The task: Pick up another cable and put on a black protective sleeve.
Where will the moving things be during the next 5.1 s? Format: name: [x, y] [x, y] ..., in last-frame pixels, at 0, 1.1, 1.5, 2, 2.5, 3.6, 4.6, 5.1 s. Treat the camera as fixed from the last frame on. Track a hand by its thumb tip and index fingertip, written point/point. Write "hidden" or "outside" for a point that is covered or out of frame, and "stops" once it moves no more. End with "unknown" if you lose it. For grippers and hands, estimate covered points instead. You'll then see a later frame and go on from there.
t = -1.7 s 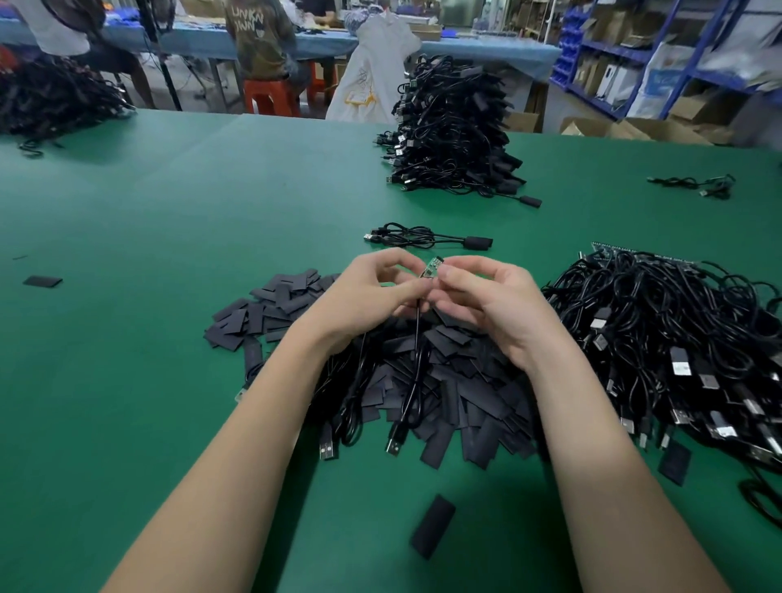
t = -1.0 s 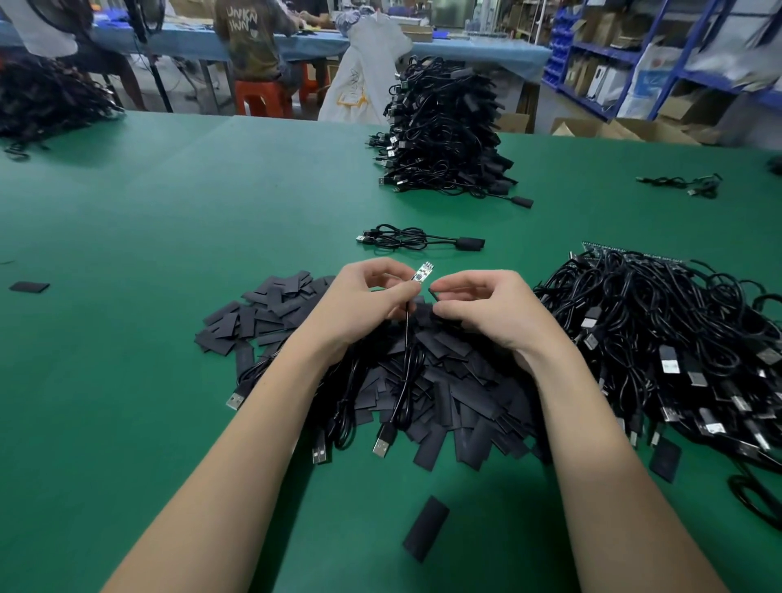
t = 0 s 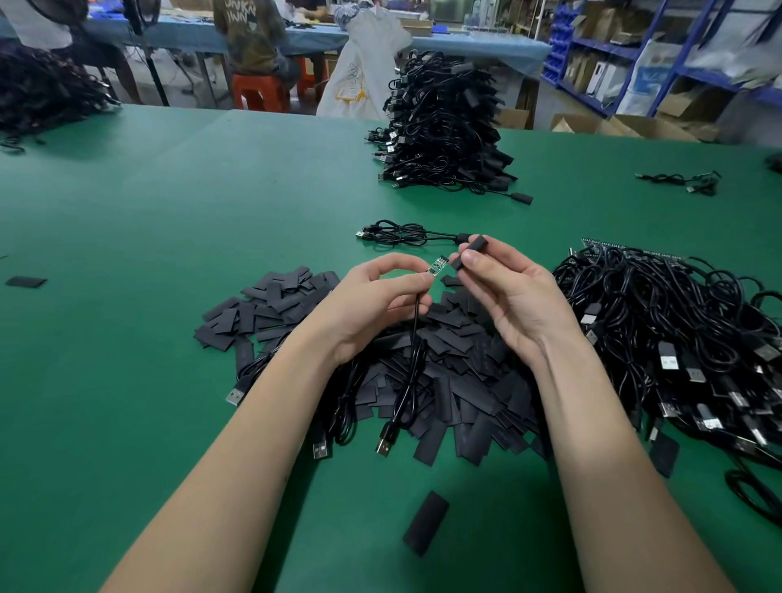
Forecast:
black USB cable: [412, 373] [407, 371] [406, 360] [397, 354] [395, 352] [395, 348] [440, 214] [431, 252]
black protective sleeve: [470, 251] [456, 258] [460, 256] [460, 254] [455, 252] [455, 257] [498, 216] [474, 256]
left hand: [434, 281]/[431, 275] [434, 283]/[429, 278] [436, 289]/[425, 279] [442, 278]/[432, 278] [440, 279]/[434, 279] [441, 281]/[440, 278] [468, 203]/[472, 210] [437, 229]/[429, 233]
right hand: [467, 260]/[466, 241] [455, 266]/[451, 243] [458, 260]/[459, 242] [456, 256]/[455, 244] [455, 258]/[452, 246] [454, 255]/[459, 237] [508, 247]/[500, 247] [485, 263]/[476, 258]

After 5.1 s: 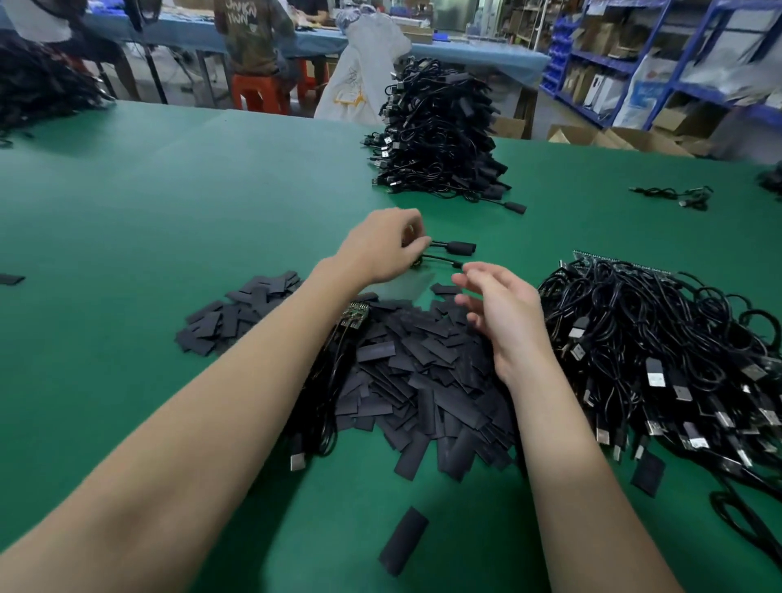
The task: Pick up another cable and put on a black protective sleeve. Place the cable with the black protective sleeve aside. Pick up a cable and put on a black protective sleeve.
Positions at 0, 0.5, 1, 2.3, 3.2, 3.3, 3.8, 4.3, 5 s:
black USB cable: [418, 259] [395, 255] stops
bunch of cables joined by a circuit board strip: [328, 379] [308, 379] [292, 386] [307, 416] [293, 395] [307, 404] stops
black USB cable: hidden hidden [327, 388] [362, 396] [410, 373] [408, 376] [409, 374] [398, 385] [393, 388]
black protective sleeve: hidden hidden hidden hidden hidden hidden [299, 278] [328, 256] [429, 269]
left hand: [425, 236]/[417, 240] [350, 281]/[343, 293] [356, 243]/[339, 293] [379, 242]/[382, 312] [339, 274]/[338, 272] [309, 276]/[302, 268] [294, 289]/[301, 269] [327, 262]/[334, 243] [417, 265]/[429, 258]
right hand: [472, 272]/[463, 267] [360, 311]/[351, 299] [345, 297]/[355, 295] [384, 300]/[387, 292] [418, 282]/[423, 283] [414, 285]/[420, 286] [415, 288]/[419, 288] [410, 292]/[419, 285] [418, 292]/[426, 268]

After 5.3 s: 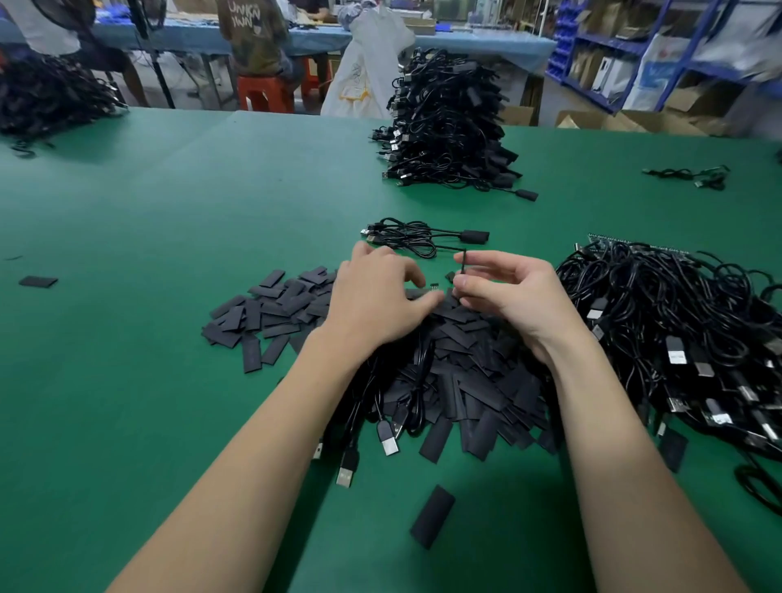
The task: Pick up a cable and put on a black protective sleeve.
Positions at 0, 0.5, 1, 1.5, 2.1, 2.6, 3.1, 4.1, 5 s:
black USB cable: [419, 373] [423, 359] [420, 353] [417, 354] [415, 355] [416, 354] [413, 334] stops
black protective sleeve: [463, 263] [492, 245] [487, 250] [487, 254] [483, 260] [480, 266] [473, 259] [484, 245] [470, 250]
left hand: [439, 289]/[423, 285] [462, 278]/[462, 274] [459, 278]/[467, 272] [456, 278]/[459, 274] [455, 275]/[458, 272] [457, 288]/[451, 273] [457, 280]/[447, 272] [460, 273]/[456, 267] [453, 274]/[445, 268]
right hand: [452, 281]/[457, 255] [484, 260]/[480, 238] [482, 263]/[474, 241] [481, 267]/[473, 247] [481, 265]/[473, 249] [476, 270]/[466, 261] [484, 251]/[475, 237] [478, 249]/[473, 237] [467, 248]/[468, 222]

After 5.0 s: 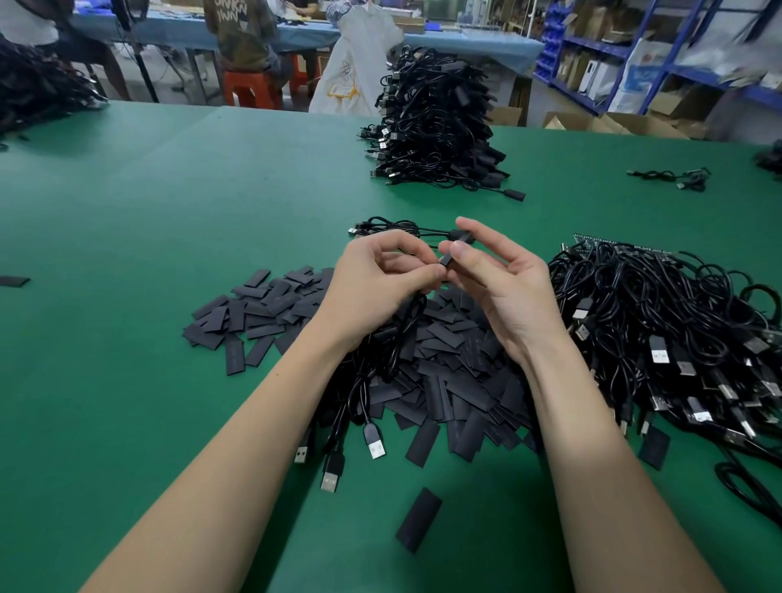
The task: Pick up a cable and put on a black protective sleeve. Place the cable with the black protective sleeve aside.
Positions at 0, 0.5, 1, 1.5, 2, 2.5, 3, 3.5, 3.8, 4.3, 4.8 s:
black USB cable: [397, 330] [407, 275] [411, 249] [403, 236] [396, 239] stops
black protective sleeve: [456, 249] [467, 191] [450, 255] [456, 238] [454, 246] stops
black USB cable: hidden hidden hidden hidden [367, 371] [367, 377] [372, 377] [413, 347] [401, 355] [397, 359] [398, 362]
black protective sleeve: hidden hidden hidden hidden hidden hidden hidden hidden hidden [450, 317] [457, 262]
left hand: [439, 274]/[432, 268] [448, 212]/[450, 224] [433, 255]/[424, 221] [435, 240]/[423, 238] [377, 255]/[355, 289] [375, 218]/[359, 287] [379, 224]/[378, 283] [389, 237]/[383, 243] [422, 283]/[420, 275] [418, 285]/[423, 280] [424, 286]/[428, 282]
right hand: [454, 248]/[455, 221] [494, 223]/[481, 222] [499, 232]/[474, 237] [466, 253]/[449, 258] [386, 289]/[393, 284] [374, 288]/[382, 281] [379, 288]/[388, 283] [432, 270]/[440, 266] [450, 274]/[444, 276] [457, 326]/[456, 318] [441, 271]/[456, 262]

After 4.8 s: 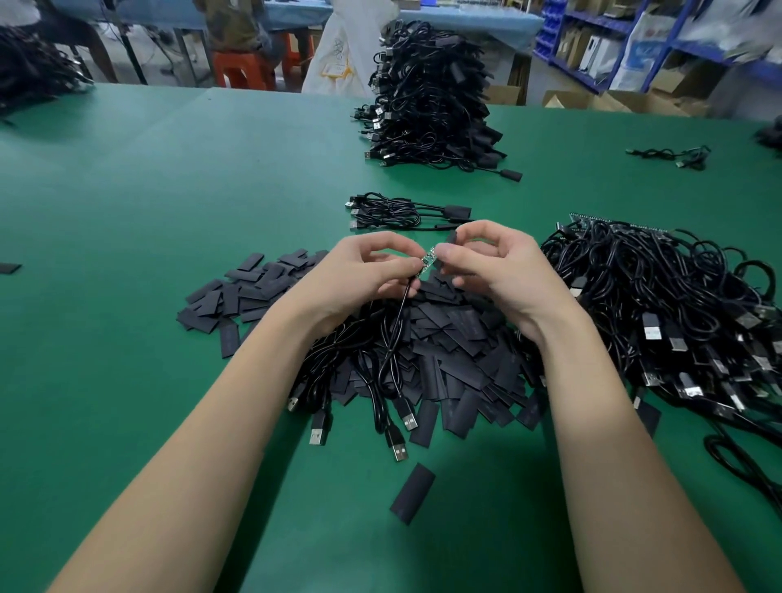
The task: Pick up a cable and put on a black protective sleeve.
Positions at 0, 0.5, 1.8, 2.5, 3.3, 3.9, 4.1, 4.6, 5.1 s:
black USB cable: [393, 342] [391, 342] [404, 334] [409, 330] [408, 325] [413, 324] [415, 322] [437, 285] [410, 225]
black protective sleeve: [451, 241] [459, 234] [459, 237] [459, 235] [448, 229] [451, 238] [446, 238] [471, 204] [454, 226]
left hand: [418, 267]/[422, 262] [417, 266]/[425, 260] [427, 275]/[423, 258] [438, 261]/[431, 257] [437, 260]/[429, 252] [440, 267]/[437, 275] [445, 261]/[439, 274] [457, 226]/[454, 245] [442, 221]/[439, 229]
right hand: [435, 250]/[450, 241] [457, 235]/[455, 221] [456, 238]/[456, 228] [456, 233]/[454, 229] [445, 226]/[447, 205] [449, 231]/[453, 214] [442, 233]/[445, 219] [514, 202]/[475, 211] [513, 213]/[478, 221]

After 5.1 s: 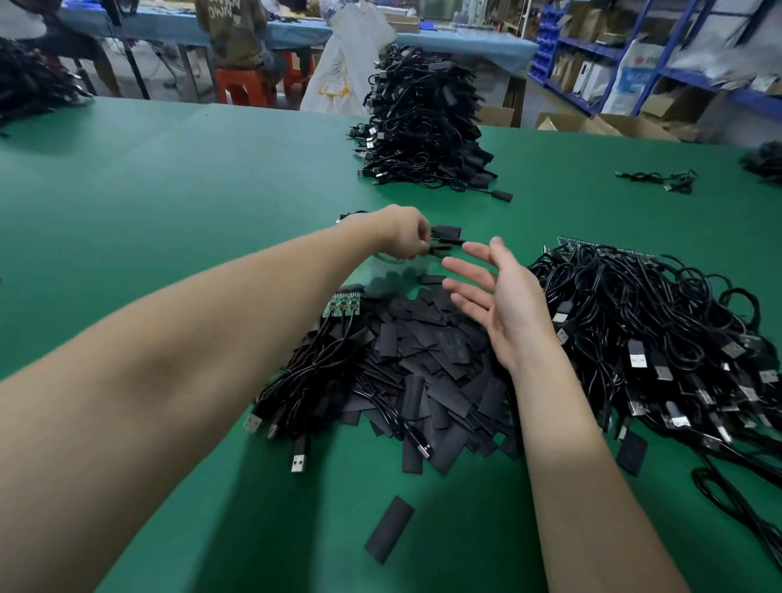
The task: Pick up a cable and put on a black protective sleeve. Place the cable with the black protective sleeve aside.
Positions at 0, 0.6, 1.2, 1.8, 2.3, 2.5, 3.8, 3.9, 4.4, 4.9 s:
bunch of cables joined by a circuit board strip: [318, 361] [318, 361] [318, 361] [306, 357] [322, 360] [326, 360] [322, 359] [321, 359] [317, 377] [317, 377]
black USB cable: [393, 248] [386, 247] [383, 234] [360, 236] stops
black protective sleeve: [441, 248] [431, 244] [423, 232] [416, 234] stops
black USB cable: hidden hidden hidden [349, 348] [363, 346] [364, 346] [376, 338] [386, 339] [367, 333] [362, 338]
left hand: [428, 243]/[426, 250] [406, 250]/[396, 226] [398, 253]/[387, 256] [371, 241]/[332, 279] [381, 220]/[360, 280] [378, 217]/[371, 275] [355, 220]/[355, 286] [352, 231]/[344, 271] [386, 261]/[381, 260] [397, 277]/[394, 277]
right hand: [496, 238]/[462, 246] [479, 241]/[446, 254] [461, 247]/[433, 263] [368, 287]/[376, 283] [370, 287]/[381, 283] [381, 286]/[386, 282] [416, 269]/[418, 266] [426, 270]/[435, 267] [418, 317]/[428, 313] [410, 342]/[419, 326]

